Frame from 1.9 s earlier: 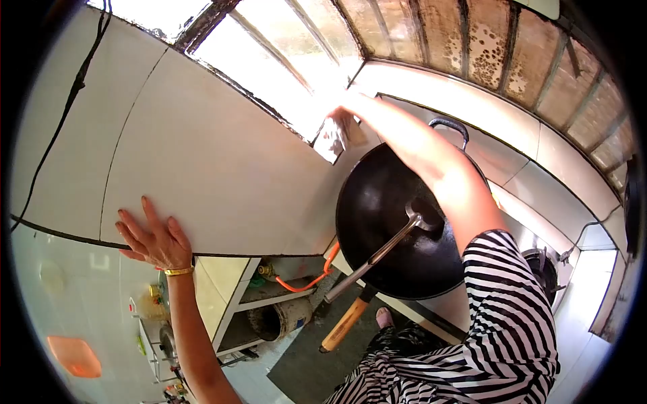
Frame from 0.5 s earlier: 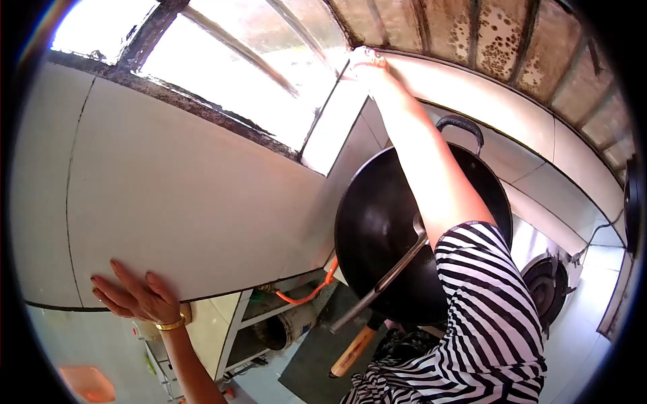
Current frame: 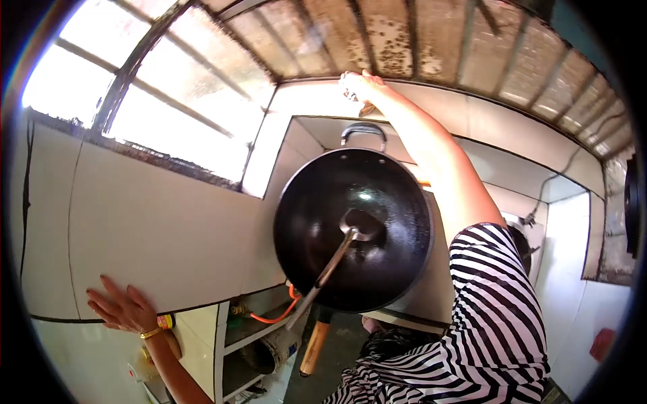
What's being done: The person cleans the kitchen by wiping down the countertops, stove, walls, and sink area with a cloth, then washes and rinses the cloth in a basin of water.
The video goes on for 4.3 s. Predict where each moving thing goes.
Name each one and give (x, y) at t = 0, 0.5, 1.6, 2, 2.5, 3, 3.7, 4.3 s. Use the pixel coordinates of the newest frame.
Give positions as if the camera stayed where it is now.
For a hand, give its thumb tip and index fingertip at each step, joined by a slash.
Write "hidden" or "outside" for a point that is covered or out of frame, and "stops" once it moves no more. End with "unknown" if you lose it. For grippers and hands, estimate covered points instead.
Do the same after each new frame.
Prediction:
grey-beige cleaning cloth: (353, 91) (459, 105) (286, 252) (130, 313) (255, 253) (148, 222) (117, 258) (237, 247)
left hand: (126, 287)/(101, 277) (125, 290)/(101, 281) (126, 306)/(104, 297) (101, 321)/(82, 318) (102, 323)/(86, 320) (103, 320)/(85, 319) (102, 322)/(85, 316) (103, 327)/(85, 320)
right hand: (351, 93)/(348, 85) (468, 114)/(455, 101) (296, 223)/(289, 213) (140, 320)/(128, 313) (253, 242)/(255, 232) (149, 230)/(141, 216) (124, 264)/(112, 255) (232, 236)/(240, 229)

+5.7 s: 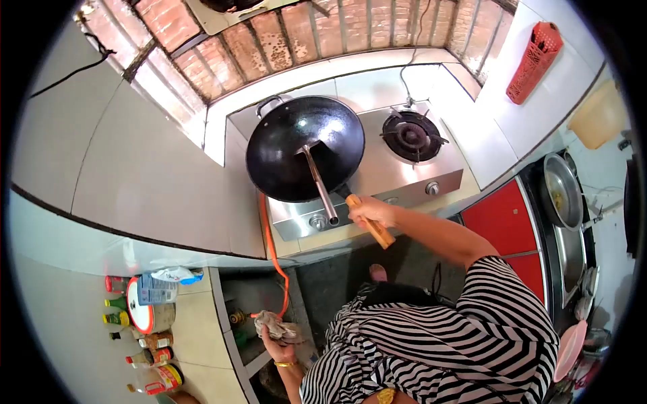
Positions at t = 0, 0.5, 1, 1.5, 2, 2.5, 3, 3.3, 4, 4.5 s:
grey-beige cleaning cloth: (277, 327) (283, 322) (304, 282) (307, 282) (316, 304) (311, 294) (313, 268) (310, 194) (279, 139) (329, 127)
black wok with wooden handle: (305, 148) (405, 126) (416, 118) stops
metal spatula: (317, 179) (414, 157) (431, 144) (437, 134) stops
thin black power cord: (413, 56) (413, 56) (413, 56) (413, 56) (415, 50) (448, 39) (434, 47) (437, 53) stops
left hand: (262, 328)/(268, 318) (266, 317)/(274, 309) (284, 275)/(296, 269) (291, 275)/(300, 269) (288, 297)/(297, 290) (294, 289)/(300, 283) (295, 264)/(299, 256) (297, 195)/(296, 186) (190, 262)/(172, 251) (147, 233)/(116, 249)
right hand: (350, 215)/(357, 215) (439, 201)/(444, 202) (463, 179)/(465, 179) (480, 137)/(481, 141) (393, 74)/(399, 79) (442, 53)/(444, 55) (463, 63)/(465, 66) (392, 75)/(383, 74) (290, 122)/(286, 118) (323, 121)/(326, 126)

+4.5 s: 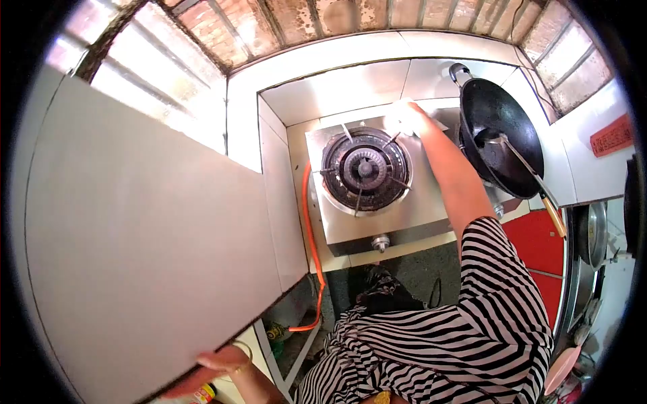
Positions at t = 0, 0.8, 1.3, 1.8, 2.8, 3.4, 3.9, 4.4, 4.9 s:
grey-beige cleaning cloth: (398, 121) (421, 104) (383, 107) (322, 128) (302, 162) (313, 228) (314, 299) (306, 195) (310, 221)
left hand: (196, 357)/(160, 388) (196, 323)/(170, 337) (188, 313)/(162, 328) (186, 318)/(160, 338) (188, 349)/(159, 390) (194, 346)/(157, 389) (194, 346)/(153, 384) (193, 346)/(156, 389) (193, 340)/(160, 389)
right hand: (392, 111)/(394, 118) (425, 85)/(427, 85) (362, 116)/(361, 116) (285, 133)/(290, 130) (294, 179)/(295, 178) (309, 252)/(312, 249) (312, 273)/(309, 269) (292, 192)/(307, 174) (301, 229)/(318, 212)

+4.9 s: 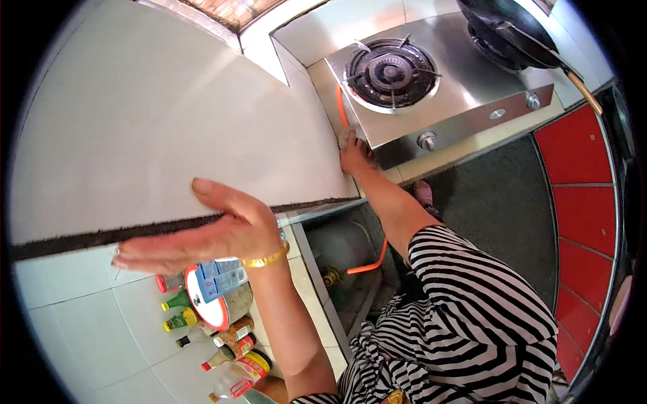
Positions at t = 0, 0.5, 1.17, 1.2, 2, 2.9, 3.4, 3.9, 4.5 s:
grey-beige cleaning cloth: (350, 141) (373, 194) (385, 183) (386, 182) (508, 185) (308, 111) (285, 53) (354, 14) (397, 37)
left hand: (197, 181)/(124, 247) (202, 180)/(122, 241) (205, 174)/(127, 243) (206, 173)/(126, 243) (211, 168)/(129, 242) (208, 176)/(122, 241) (214, 183)/(145, 226) (227, 225)/(185, 252) (240, 275)/(221, 299)
right hand: (342, 151)/(356, 130) (372, 192)/(378, 178) (375, 199)/(368, 190) (378, 198)/(370, 190) (511, 170)/(510, 170) (311, 99)/(309, 103) (290, 55)/(294, 53) (359, 10)/(356, 13) (393, 32)/(399, 34)

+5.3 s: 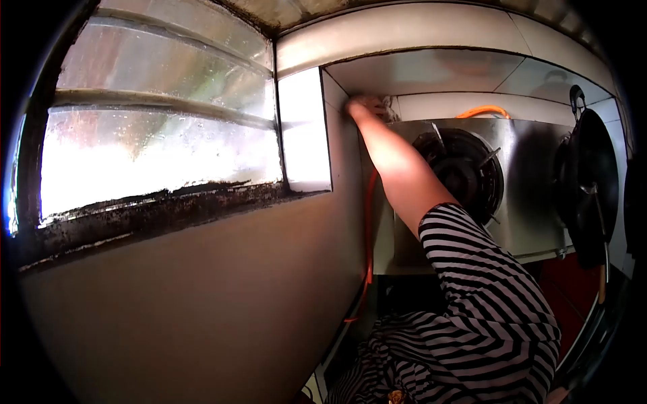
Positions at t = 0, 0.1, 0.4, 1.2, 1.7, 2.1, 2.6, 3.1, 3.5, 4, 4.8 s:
grey-beige cleaning cloth: (378, 108) (378, 109) (359, 109) (388, 340) (488, 276) (510, 264) (577, 246) (565, 312) (558, 387) hidden (554, 391)
left hand: (271, 392)/outside (270, 392)/outside (261, 374)/(257, 393) outside outside outside outside outside unknown
right hand: (360, 102)/(372, 105) (362, 102)/(370, 103) (351, 116)/(348, 118) (401, 328)/(394, 325) (486, 283)/(491, 277) (497, 278)/(501, 272) (573, 251)/(577, 245) (574, 307)/(572, 306) (557, 394)/(563, 385) unknown

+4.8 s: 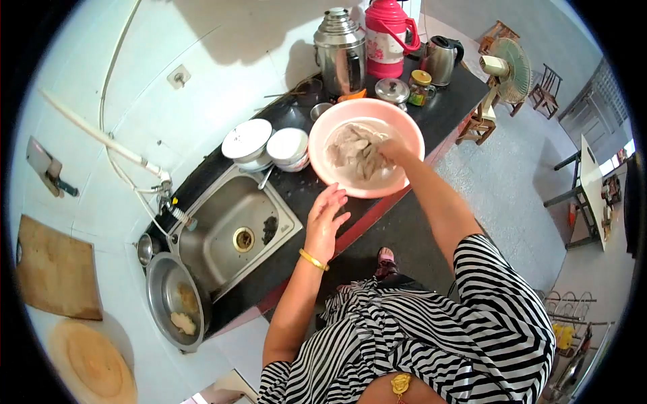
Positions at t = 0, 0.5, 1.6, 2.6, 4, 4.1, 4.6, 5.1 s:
grey-beige cleaning cloth: (358, 153) (359, 155) (363, 142) (343, 148) (364, 144) (361, 140) (365, 129) (367, 130)
left hand: (337, 202)/(337, 187) (342, 148)/(353, 156) (355, 129)/(353, 131) (330, 141)/(344, 137) (347, 139)/(357, 162) (343, 142)/(361, 162) (352, 124)/(365, 122) (344, 118)/(361, 116)
right hand: (376, 149)/(377, 146) (377, 154)/(372, 150) (380, 139)/(382, 134) (341, 150)/(336, 144) (363, 134)/(366, 135) (361, 131)/(362, 132) (365, 99)/(358, 102) (377, 119)/(359, 116)

